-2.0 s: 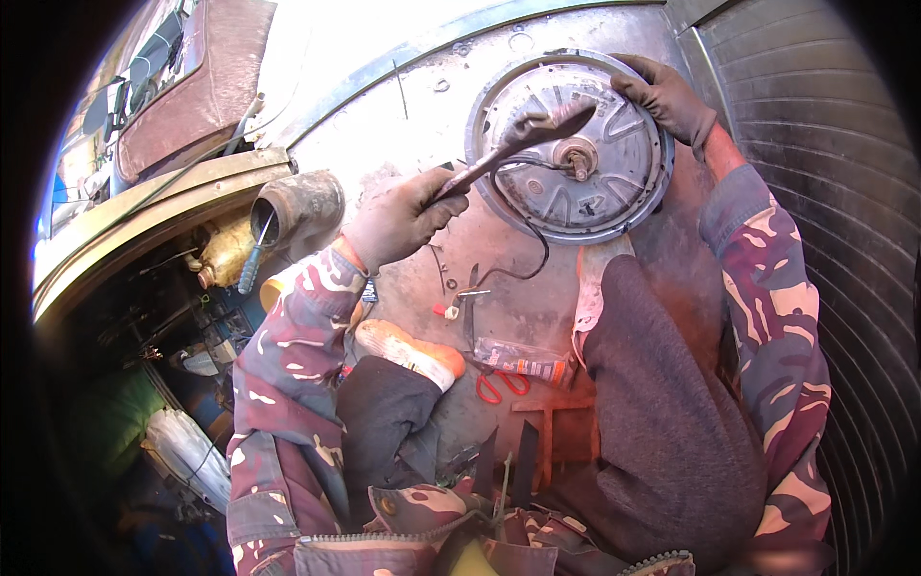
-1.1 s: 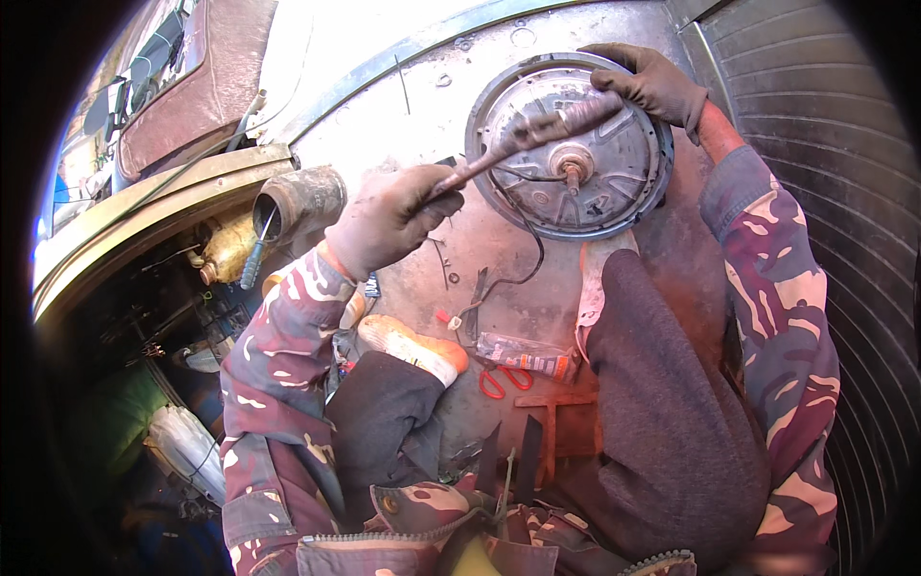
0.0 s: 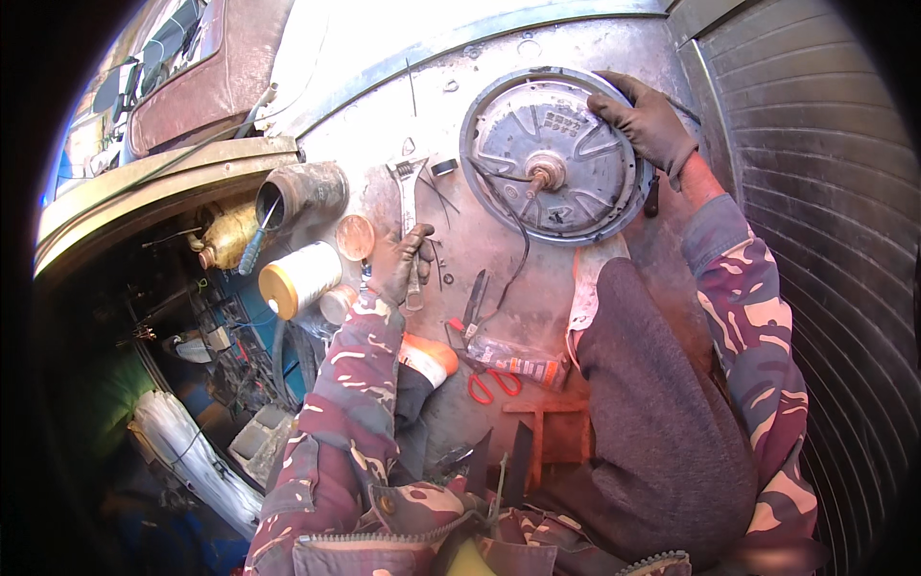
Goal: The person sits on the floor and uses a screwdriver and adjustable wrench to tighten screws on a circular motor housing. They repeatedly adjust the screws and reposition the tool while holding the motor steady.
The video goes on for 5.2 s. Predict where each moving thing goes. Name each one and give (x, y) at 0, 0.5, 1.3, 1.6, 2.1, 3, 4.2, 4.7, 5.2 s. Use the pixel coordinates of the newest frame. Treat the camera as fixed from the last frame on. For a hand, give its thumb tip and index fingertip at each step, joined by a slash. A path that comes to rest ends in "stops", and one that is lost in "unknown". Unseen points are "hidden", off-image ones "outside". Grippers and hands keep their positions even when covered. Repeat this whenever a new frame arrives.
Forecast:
round silver hub motor with cable: (555, 157) (543, 153) (543, 152) (544, 153) (546, 151) (541, 140) stops
adjustable wrench: (409, 223) (389, 217) (395, 195) (431, 155) stops
left hand: (419, 225)/(429, 230) (417, 197)/(420, 203) (411, 207)/(394, 205) (403, 205)/(386, 201) (499, 151)/(480, 121) (517, 111)/(503, 86) (553, 109)/(552, 96) (555, 111)/(551, 98) (552, 103)/(546, 94)
right hand: (587, 101)/(593, 80) (556, 99)/(583, 74) (553, 99)/(575, 73) (559, 95)/(571, 75) (577, 131)/(591, 85) (564, 118)/(581, 97) (557, 127)/(583, 100) stops

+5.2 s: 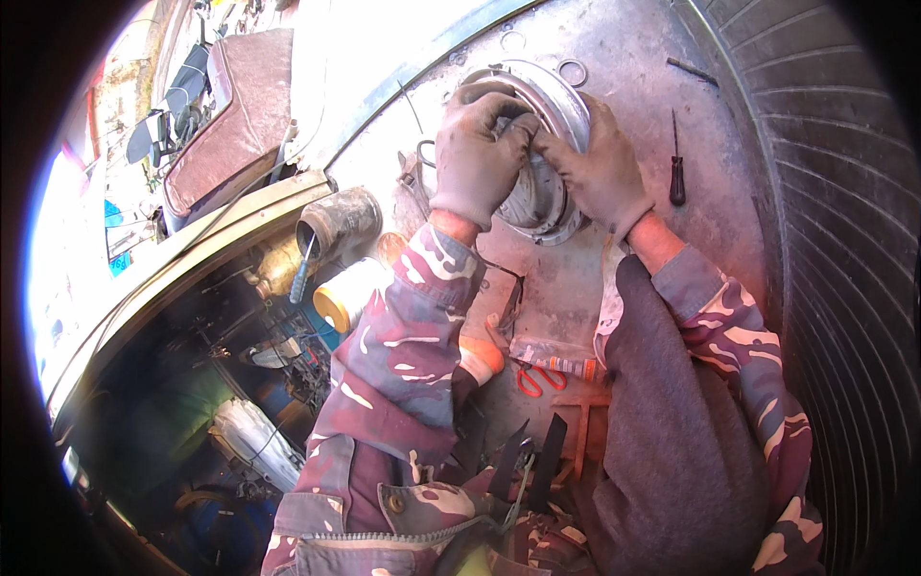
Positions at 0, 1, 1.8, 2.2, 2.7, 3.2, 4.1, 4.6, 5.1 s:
round silver hub motor with cable: (527, 151) (530, 155) (530, 146) (534, 153) (532, 156) (534, 147) (557, 132) (575, 118) (560, 131)
left hand: (526, 118)/(520, 108) (539, 146)/(526, 111) (535, 156)/(521, 115) (530, 153)/(515, 112) (476, 315)/(473, 308) (473, 268)/(470, 264) (515, 329)/(500, 306) (452, 278)/(457, 277) (500, 323)/(497, 317)
right hand: (538, 138)/(569, 98) (548, 130)/(577, 105) (540, 135)/(577, 100) (543, 129)/(580, 98) (560, 117)/(571, 99) (561, 117)/(579, 98) (604, 80)/(601, 71) (642, 75)/(632, 65) (618, 91)/(617, 76)

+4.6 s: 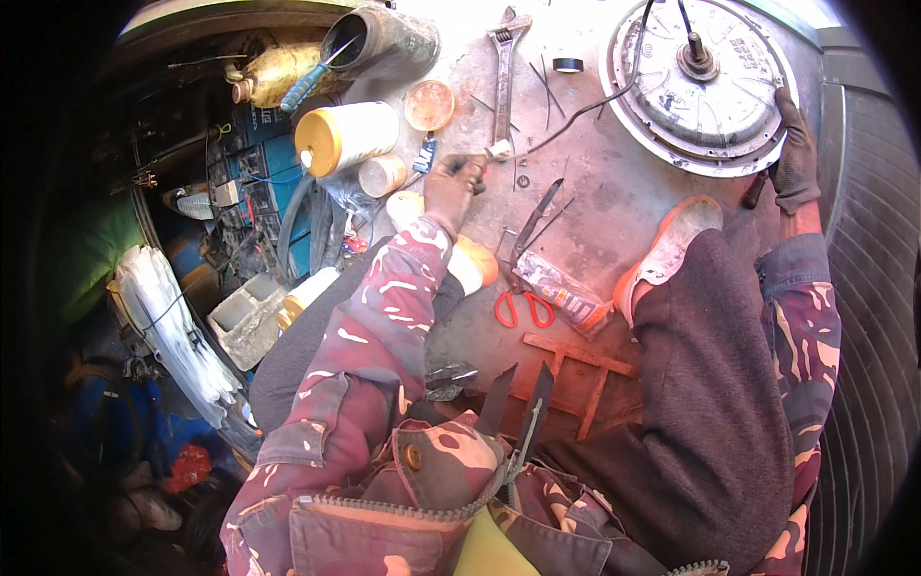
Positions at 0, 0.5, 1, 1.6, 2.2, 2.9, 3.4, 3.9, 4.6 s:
round silver hub motor with cable: (698, 84) (694, 84) (688, 82) (673, 78) (682, 81) (692, 82) stops
silver hex key: (502, 245) (502, 245) (535, 230) (835, 322) (849, 136) (846, 113) (834, 103) (822, 87) (816, 87)
left hand: (482, 160)/(482, 162) (501, 234)/(499, 226) (506, 234)/(502, 226) (563, 180)/(561, 176) (712, 82)/(695, 80) (708, 69)/(697, 69) (711, 60)/(697, 60) (707, 42)/(677, 48) (690, 27)/(671, 51)
right hand: (783, 98)/(770, 84) (774, 95)/(766, 84) (744, 83)/(745, 75) (715, 71)/(729, 68) (715, 87)/(730, 80) (722, 83)/(731, 79) (719, 84)/(731, 80) (712, 80)/(730, 75) (720, 80)/(733, 74)

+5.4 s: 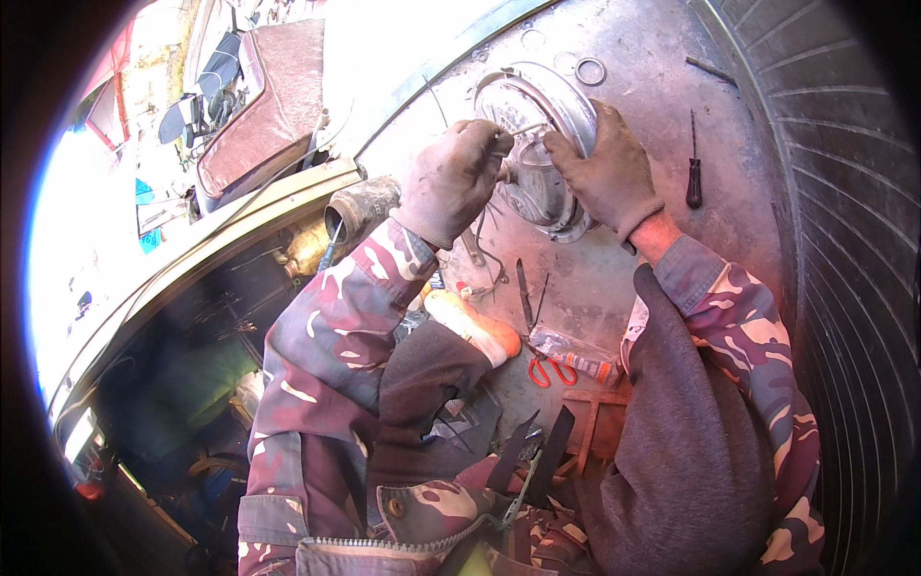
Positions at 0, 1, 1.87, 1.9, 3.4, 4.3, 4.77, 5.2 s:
silver hex key: (524, 131) (520, 136) (528, 138) (528, 137) (536, 138) (530, 152) stops
left hand: (506, 145)/(499, 139) (494, 152)/(496, 140) (516, 160)/(496, 165) (517, 157)/(497, 163) (521, 131)/(520, 145) (498, 154)/(524, 185) (502, 138)/(536, 172) (526, 166)/(506, 181)
right hand: (544, 138)/(586, 105) (547, 134)/(584, 108) (550, 138)/(587, 113) (550, 139)/(587, 112) (553, 142)/(596, 126) stops

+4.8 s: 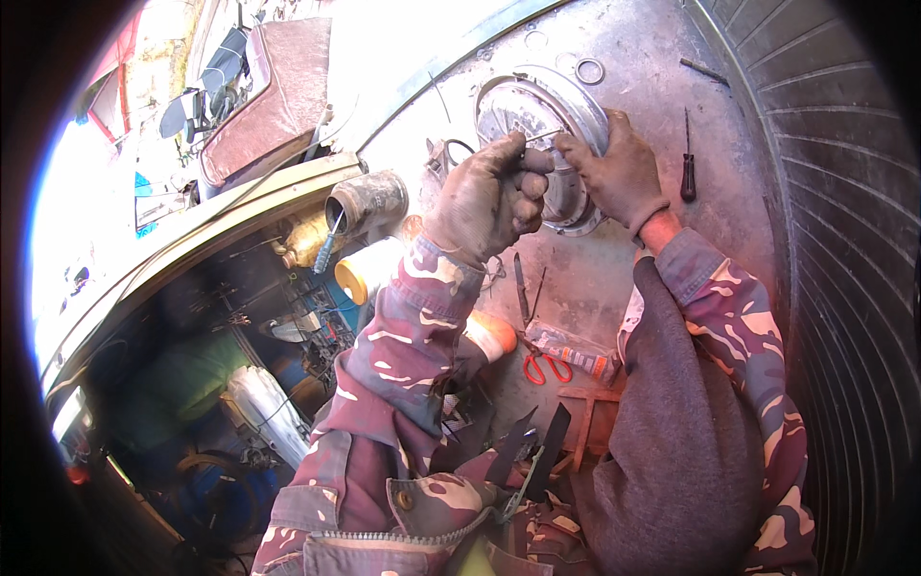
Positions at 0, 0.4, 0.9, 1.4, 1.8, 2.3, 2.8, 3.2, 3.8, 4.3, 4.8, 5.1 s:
left hand: (508, 130)/(541, 163) (530, 158)/(510, 173) (532, 149)/(519, 153) (539, 140)/(534, 128) (542, 156)/(517, 114) (533, 161)/(526, 148) (510, 152)/(505, 140) (522, 133)/(536, 178) (509, 129)/(509, 160) (509, 125)/(531, 170) (535, 147)/(511, 148) (513, 122)/(555, 174)

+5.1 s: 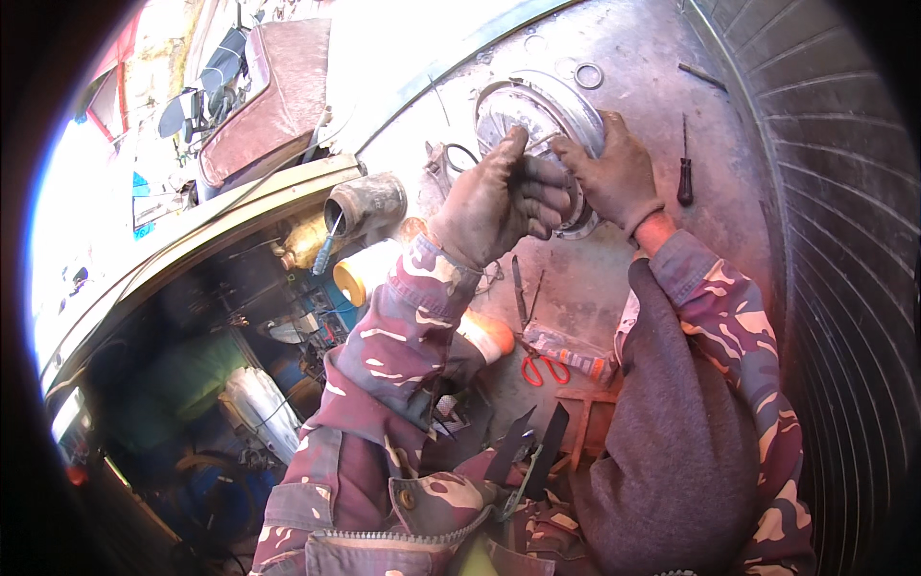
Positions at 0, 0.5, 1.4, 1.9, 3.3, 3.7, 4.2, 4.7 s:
round silver hub motor with cable: (543, 153) (543, 153) (542, 152) (543, 152) (542, 151) (542, 151) (565, 150) (600, 125)
silver hex key: (540, 143) (536, 143) (539, 141) (534, 141) (536, 131) (450, 187) (436, 190) hidden
left hand: (514, 127)/(554, 179) (518, 167)/(502, 164) (516, 131)/(528, 166) (539, 148)/(512, 148) (513, 135)/(528, 154) (435, 188)/(468, 206) (440, 201)/(459, 193) (500, 146)/(510, 147)
right hand: (556, 142)/(587, 118) (556, 141)/(588, 120) (555, 143)/(587, 120) (554, 140)/(588, 118) (559, 137)/(591, 117) (561, 132)/(594, 117) (593, 92)/(594, 88) (631, 51)/(619, 61)

